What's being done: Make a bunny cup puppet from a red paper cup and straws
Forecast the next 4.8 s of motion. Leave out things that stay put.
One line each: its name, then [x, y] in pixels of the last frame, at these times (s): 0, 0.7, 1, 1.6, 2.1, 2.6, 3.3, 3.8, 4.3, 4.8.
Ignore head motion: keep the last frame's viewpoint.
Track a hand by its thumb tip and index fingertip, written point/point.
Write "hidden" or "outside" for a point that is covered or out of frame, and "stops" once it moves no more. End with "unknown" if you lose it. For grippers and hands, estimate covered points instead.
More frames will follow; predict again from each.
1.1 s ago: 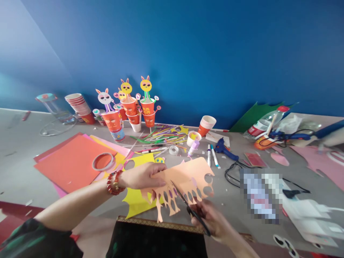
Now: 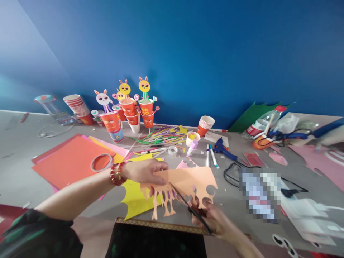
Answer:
peach paper sheet with cutouts: [181, 184] [178, 180] stops
right hand: [189, 209]/[193, 209] [190, 225]/[197, 220] [193, 228]/[197, 225] [191, 230]/[196, 222] [193, 229]/[196, 220] [192, 228]/[197, 220] [188, 227]/[197, 221] [190, 226]/[195, 222] [188, 227]/[197, 223] [195, 227]/[194, 225]

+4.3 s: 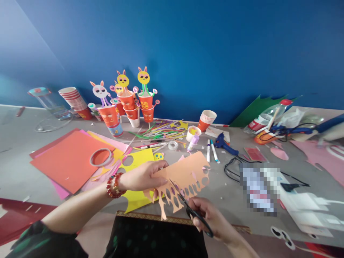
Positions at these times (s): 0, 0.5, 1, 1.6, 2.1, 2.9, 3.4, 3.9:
peach paper sheet with cutouts: [179, 176] [179, 175] [179, 175] [179, 173] [180, 173] [180, 171] [179, 169] [178, 167]
black-handled scissors: [185, 203] [186, 202] [185, 202] [185, 199] [185, 199] [185, 199] [184, 197] [187, 195]
left hand: [167, 181]/[168, 176] [167, 181]/[167, 176] [168, 182]/[167, 176] [168, 180]/[168, 175] [169, 182]/[170, 173] [169, 181]/[171, 171] [169, 180]/[170, 170] [167, 177]/[168, 168]
right hand: [189, 220]/[197, 216] [196, 221]/[194, 218] [194, 219]/[194, 217] [193, 217]/[194, 215] [193, 216]/[190, 214] [190, 213]/[191, 214] [187, 211]/[188, 213] [193, 208]/[187, 212]

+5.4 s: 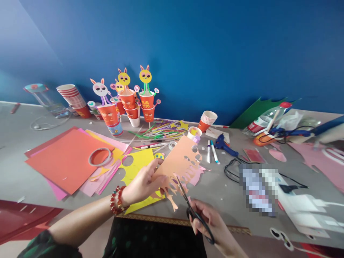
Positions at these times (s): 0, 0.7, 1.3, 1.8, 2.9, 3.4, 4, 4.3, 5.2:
peach paper sheet with cutouts: [178, 165] [179, 167] [179, 167] [178, 167] [179, 167] [179, 168] [180, 169] [180, 169] [181, 174]

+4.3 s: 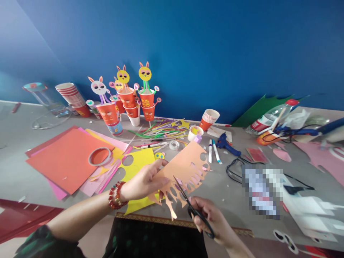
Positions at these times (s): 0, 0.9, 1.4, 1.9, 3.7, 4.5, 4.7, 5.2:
peach paper sheet with cutouts: [181, 170] [182, 175] [182, 176] [183, 177] [188, 181] [181, 166] [182, 166] [183, 173]
black-handled scissors: [188, 202] [189, 205] [189, 205] [189, 205] hidden [195, 206] [195, 208] [192, 207]
right hand: [195, 219]/[198, 217] [193, 222]/[201, 220] [188, 222]/[201, 219] [190, 222]/[202, 219] unknown

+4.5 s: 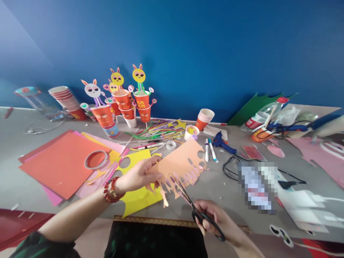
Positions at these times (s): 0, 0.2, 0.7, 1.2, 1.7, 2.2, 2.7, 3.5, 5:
peach paper sheet with cutouts: [176, 166] [177, 166] [179, 173] stops
left hand: [165, 174]/[164, 170] [166, 176]/[165, 171] [167, 181]/[167, 176] [167, 182]/[167, 176] [168, 182]/[168, 176] [167, 182]/[168, 176] [166, 182]/[168, 176] [167, 181]/[168, 175] [170, 181]/[168, 177]
right hand: [203, 222]/[201, 220] [204, 226]/[202, 224] [195, 224]/[197, 221] [195, 221]/[197, 219] [193, 220]/[198, 217] [191, 221]/[199, 216] [192, 221]/[200, 215] [188, 220]/[201, 214] [196, 220]/[197, 217]

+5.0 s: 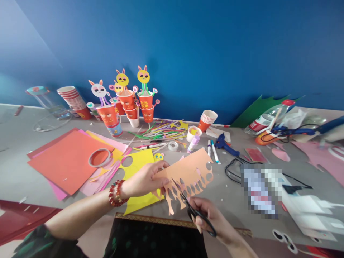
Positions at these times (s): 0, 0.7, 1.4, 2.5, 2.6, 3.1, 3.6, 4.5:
right hand: [197, 219]/[198, 218] [196, 221]/[197, 219] [195, 219]/[193, 217] [194, 218]/[194, 215] [193, 218]/[193, 216] [194, 217]/[189, 217] [193, 217]/[187, 216] [191, 213]/[179, 209]

